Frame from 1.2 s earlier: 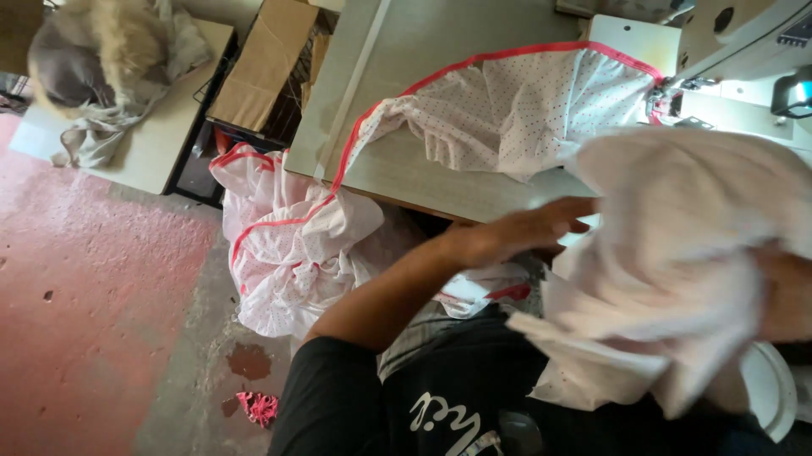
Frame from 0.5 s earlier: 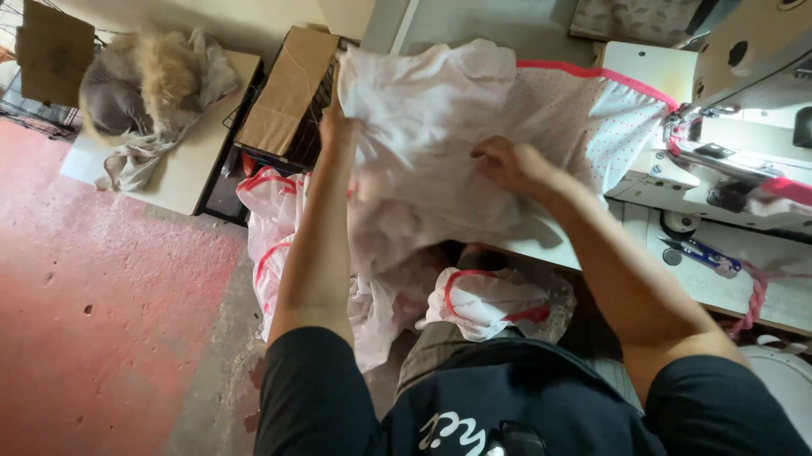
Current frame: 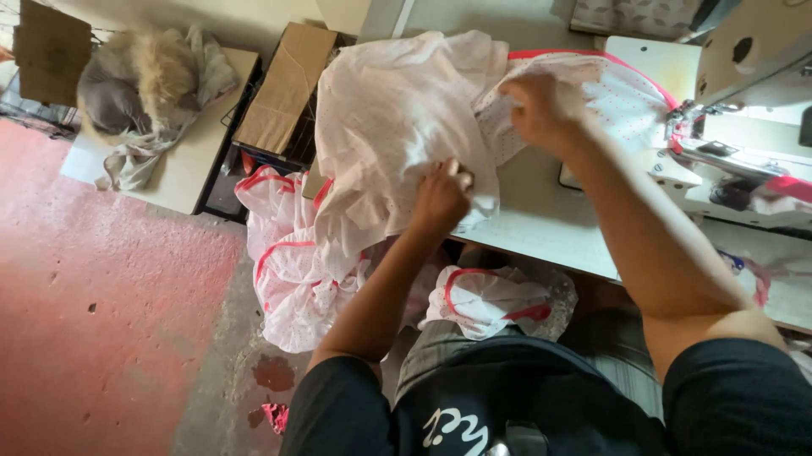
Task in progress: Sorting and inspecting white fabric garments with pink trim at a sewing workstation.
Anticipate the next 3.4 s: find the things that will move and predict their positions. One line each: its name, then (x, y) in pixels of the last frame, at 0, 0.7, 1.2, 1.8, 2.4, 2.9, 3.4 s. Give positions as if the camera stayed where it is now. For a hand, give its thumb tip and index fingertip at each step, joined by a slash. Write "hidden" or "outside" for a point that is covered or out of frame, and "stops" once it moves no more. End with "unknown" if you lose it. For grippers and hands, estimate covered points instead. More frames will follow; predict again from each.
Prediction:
bundle of white fabric pieces: (400, 127) (419, 123) stops
white dotted fabric piece: hidden (521, 357) (525, 206) (520, 207) (575, 223) (572, 228) (594, 206)
white dotted garment with pink trim: (596, 101) (628, 91) stops
left hand: (463, 187)/(468, 196) (425, 323)/(458, 307) (619, 195)/(643, 164) (651, 186)/(666, 147) (628, 159)/(649, 160) (629, 186)/(655, 167) (527, 226)/(543, 223)
right hand: (517, 108)/(499, 90) (652, 202)/(656, 195) (611, 203)/(604, 199) (626, 202)/(622, 215) (625, 177)/(615, 186) (617, 214)/(609, 218) (667, 201)/(658, 203)

